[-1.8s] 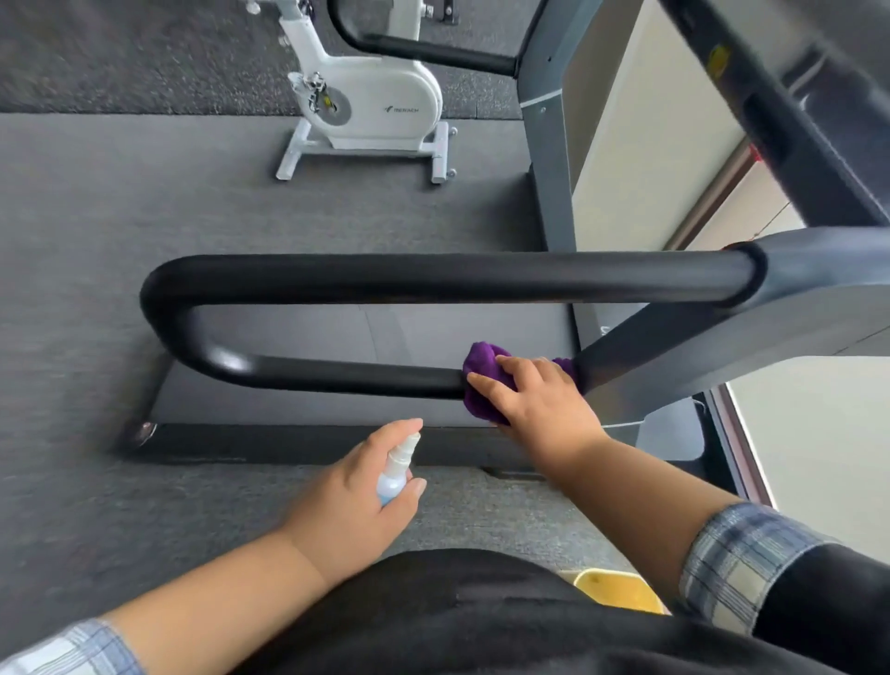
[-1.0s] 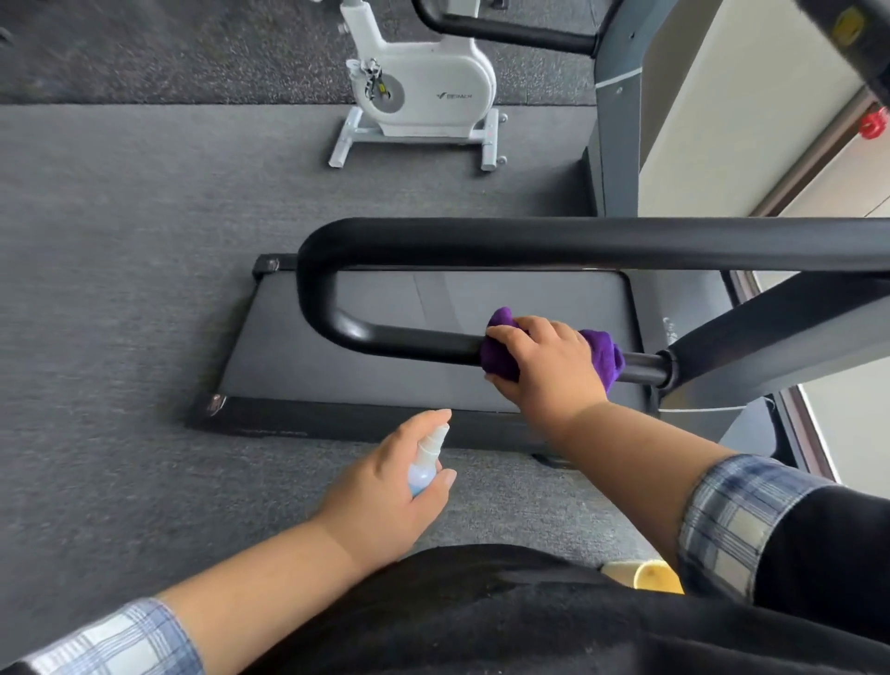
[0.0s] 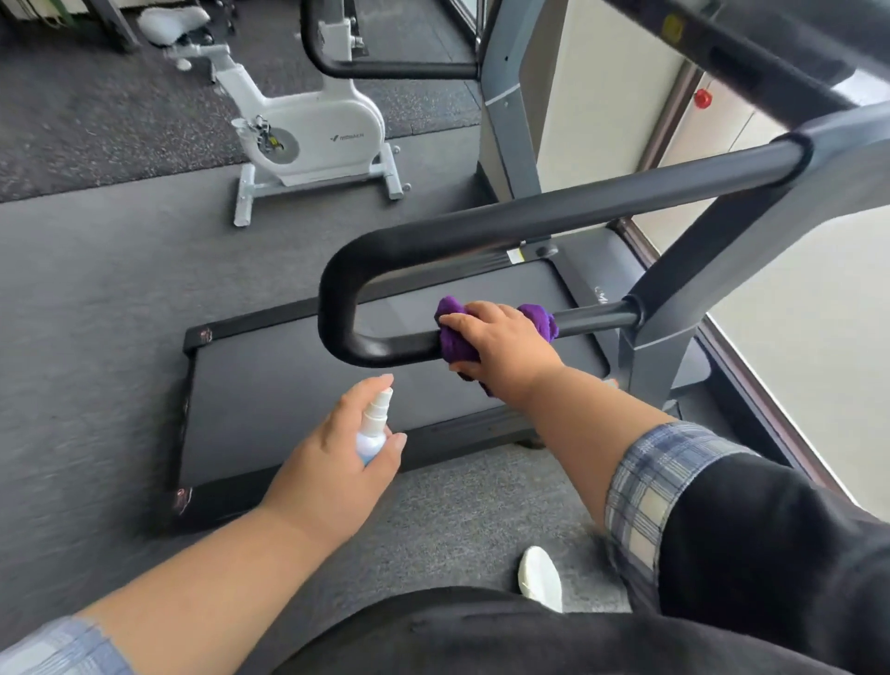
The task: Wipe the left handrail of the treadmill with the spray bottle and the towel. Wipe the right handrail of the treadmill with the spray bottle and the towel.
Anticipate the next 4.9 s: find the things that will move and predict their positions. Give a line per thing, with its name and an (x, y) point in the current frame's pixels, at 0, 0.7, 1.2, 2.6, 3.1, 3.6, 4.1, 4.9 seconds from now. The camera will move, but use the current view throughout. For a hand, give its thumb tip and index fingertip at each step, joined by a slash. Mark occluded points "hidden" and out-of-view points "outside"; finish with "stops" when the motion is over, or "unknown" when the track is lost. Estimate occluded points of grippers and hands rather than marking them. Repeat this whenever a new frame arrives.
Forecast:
small white spray bottle: (371, 434) (373, 453) outside outside outside outside outside outside
purple towel: (480, 331) (456, 349) (77, 547) outside outside outside outside outside
left hand: (397, 442)/(384, 387) (397, 446)/(360, 403) outside outside outside outside outside outside
right hand: (453, 368)/(447, 317) (429, 379)/(421, 331) (31, 509)/(32, 479) outside outside outside outside outside

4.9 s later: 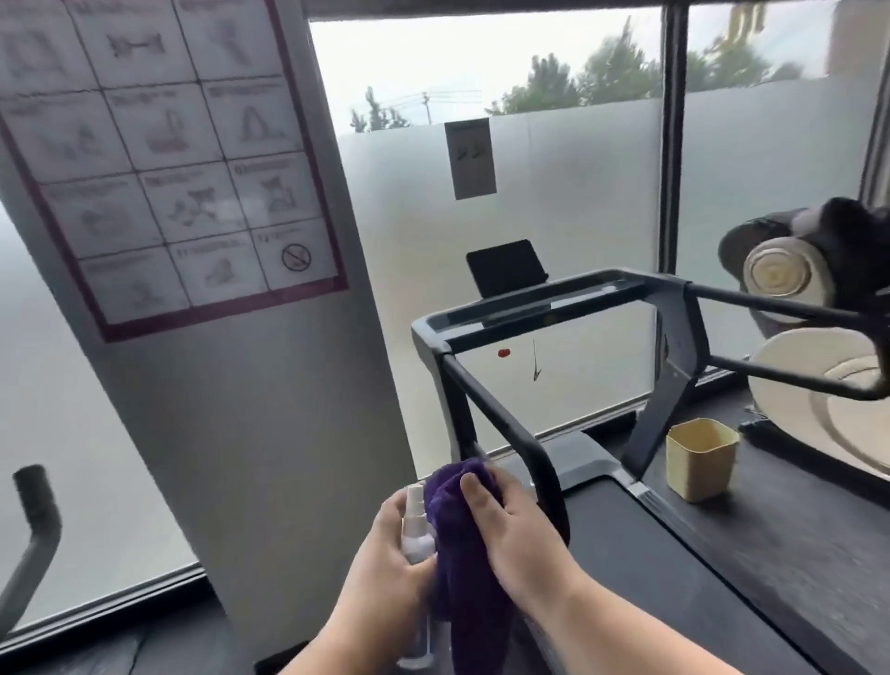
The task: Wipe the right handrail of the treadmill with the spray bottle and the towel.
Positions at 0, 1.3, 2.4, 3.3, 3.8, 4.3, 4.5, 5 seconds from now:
small white spray bottle: (417, 546) (458, 381) (445, 373) (398, 362) (410, 352) (408, 350) (410, 348) (402, 358)
purple towel: (467, 564) (491, 395) (493, 423) (457, 382) (463, 383) (448, 365) (458, 378) (444, 359)
left hand: (463, 546)/(439, 493) (469, 387)/(471, 377) (458, 378)/(451, 346) (413, 365)/(404, 338) (421, 354)/(417, 329) (417, 350)/(417, 329) (420, 349)/(418, 327) (410, 359)/(412, 340)
right hand: (455, 478)/(447, 477) (497, 385)/(504, 380) (479, 425)/(507, 389) (444, 367)/(465, 367) (455, 366)/(469, 376) (437, 363)/(457, 354) (447, 371)/(466, 364) (432, 359)/(456, 353)

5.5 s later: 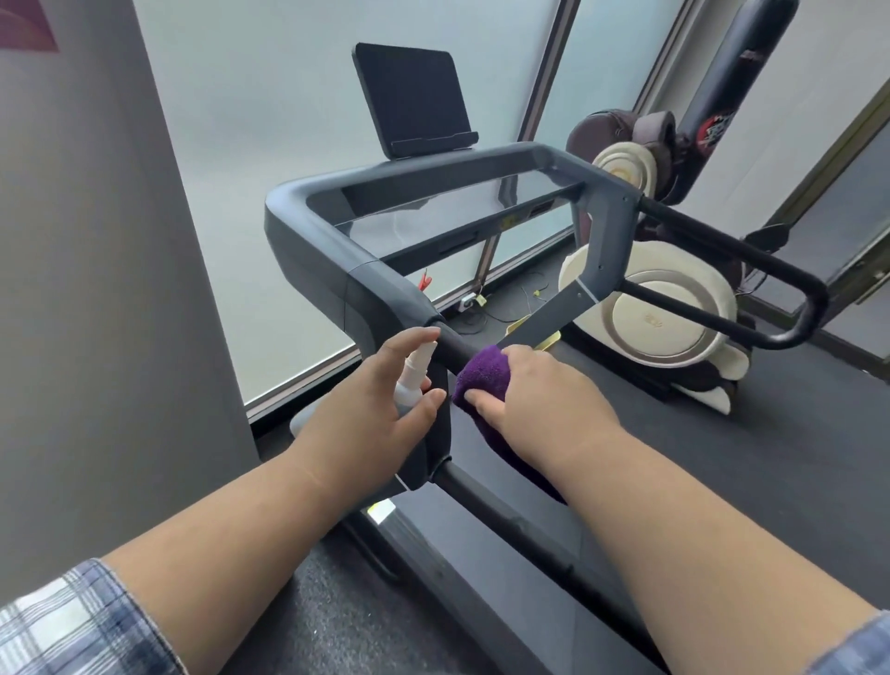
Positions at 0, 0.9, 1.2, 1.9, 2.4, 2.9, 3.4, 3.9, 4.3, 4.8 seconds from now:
small white spray bottle: (409, 387) (514, 467) (653, 540) outside outside outside (544, 514) (387, 383) (456, 375) (675, 510)
purple towel: (484, 387) (515, 394) (612, 461) outside outside (726, 585) (537, 427) (425, 339) (462, 349) (629, 461)
left hand: (441, 396)/(440, 335) (551, 479)/(551, 403) (684, 548)/(693, 473) outside outside outside/(823, 631) (575, 516)/(575, 441) (420, 388)/(414, 321) (485, 387)/(485, 319) (701, 518)/(710, 451)
right hand: (467, 390)/(505, 370) (497, 405)/(530, 387) (587, 476)/(620, 455) outside/(835, 591) outside/(833, 645) (720, 592)/(726, 530) (518, 451)/(554, 406) (412, 355)/(447, 320) (469, 374)/(475, 346) (638, 492)/(641, 468)

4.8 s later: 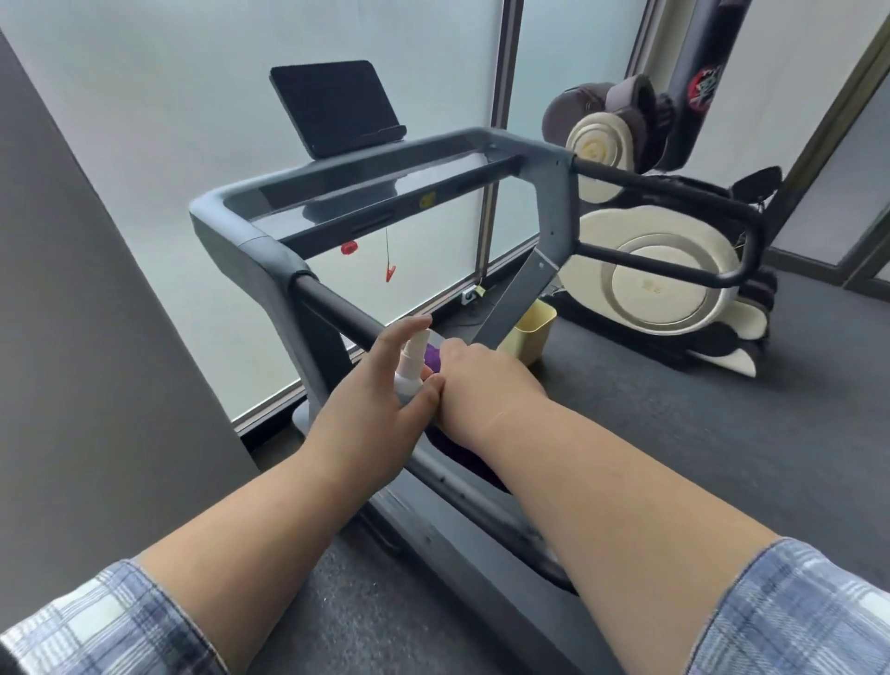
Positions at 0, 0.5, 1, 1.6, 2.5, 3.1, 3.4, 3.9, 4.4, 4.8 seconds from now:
small white spray bottle: (409, 373) (545, 472) (666, 624) (596, 578) (291, 357) (238, 296) (277, 289) (401, 373) (560, 499) (625, 624)
purple towel: (434, 360) (545, 471) (613, 510) (607, 515) (458, 365) (383, 320) (409, 335) (434, 377) (576, 484) (613, 524)
left hand: (440, 381)/(433, 323) (576, 476)/(577, 406) (705, 649)/(706, 558) (627, 591)/(639, 514) (322, 363)/(311, 308) (266, 305)/(256, 257) (300, 301)/(298, 246) (420, 390)/(434, 331) (579, 520)/(613, 455) (634, 645)/(681, 585)
right hand: (442, 385)/(448, 367) (533, 451)/(532, 419) (603, 552)/(608, 484) (582, 532)/(605, 460) (344, 348)/(373, 315) (297, 297)/(310, 269) (319, 306)/(331, 279) (415, 405)/(440, 349) (551, 511)/(589, 434) (604, 557)/(635, 511)

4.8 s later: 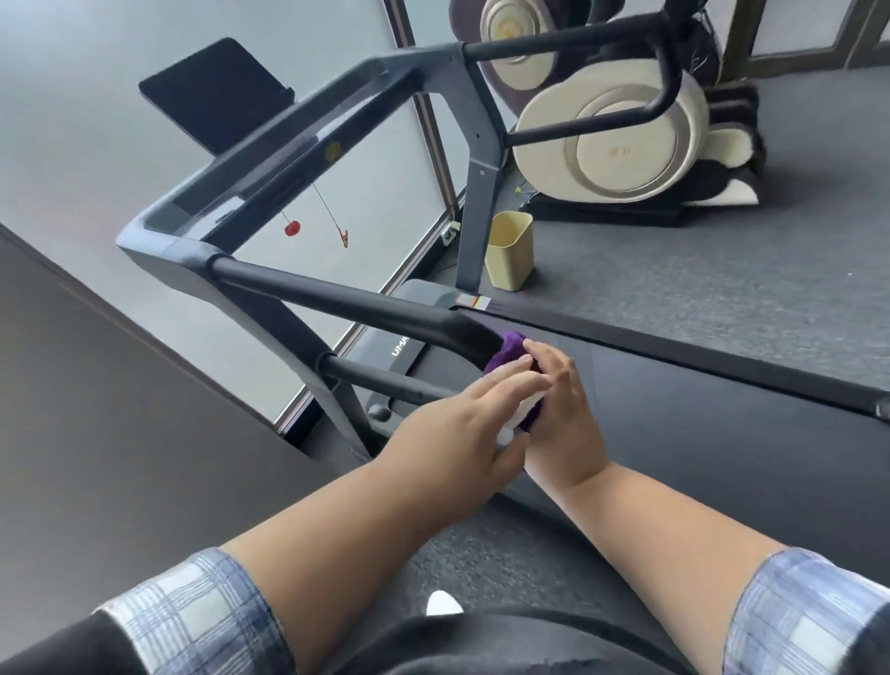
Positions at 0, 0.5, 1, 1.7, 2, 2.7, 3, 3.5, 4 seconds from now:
small white spray bottle: (510, 425) (384, 420) (252, 351) (165, 339) (231, 327) (269, 338) (231, 310) (199, 287) (233, 284)
purple towel: (510, 359) (530, 421) (270, 243) (229, 274) (281, 281) (467, 362) (421, 350) (304, 274) (299, 279)
left hand: (524, 438)/(547, 378) (411, 434)/(410, 370) (277, 360)/(263, 307) (186, 346)/(173, 302) (250, 337)/(243, 287) (284, 355)/(287, 298) (253, 318)/(238, 267) (223, 284)/(198, 240) (241, 291)/(234, 258)
right hand: (507, 387)/(529, 342) (509, 424)/(546, 368) (252, 253)/(268, 187) (221, 290)/(239, 254) (268, 305)/(289, 260) (452, 366)/(475, 307) (404, 350)/(451, 299) (284, 290)/(311, 233) (277, 297)/(316, 249)

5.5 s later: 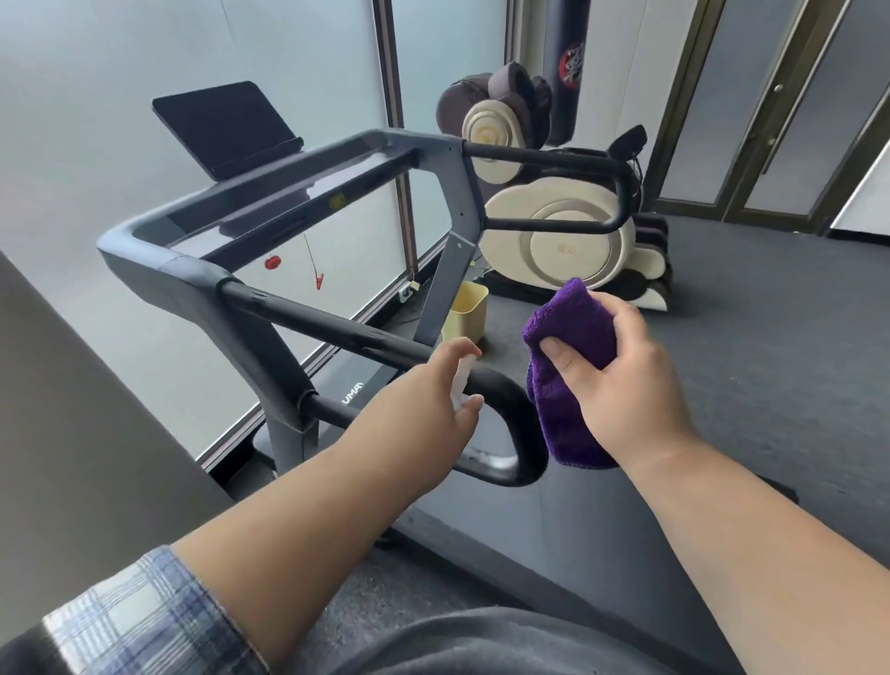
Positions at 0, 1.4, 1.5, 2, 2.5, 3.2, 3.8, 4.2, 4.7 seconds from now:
small white spray bottle: (460, 385) (259, 434) (245, 431) (175, 392) (187, 367) (161, 358) (154, 358) (149, 371) (153, 379)
purple towel: (570, 373) (309, 329) (292, 325) (226, 301) (269, 312) (276, 314) (267, 313) (233, 296) (283, 317)
left hand: (476, 388)/(471, 347) (293, 432)/(265, 380) (278, 428)/(250, 378) (207, 391)/(176, 344) (212, 368)/(195, 327) (182, 359)/(174, 317) (179, 360)/(164, 317) (174, 371)/(157, 326) (180, 378)/(162, 332)
right hand: (545, 343)/(577, 295) (304, 345)/(327, 310) (288, 340)/(313, 305) (221, 316)/(245, 284) (254, 323)/(275, 297) (257, 327)/(282, 297) (236, 309)/(266, 295) (204, 293)/(247, 282) (214, 291)/(274, 318)

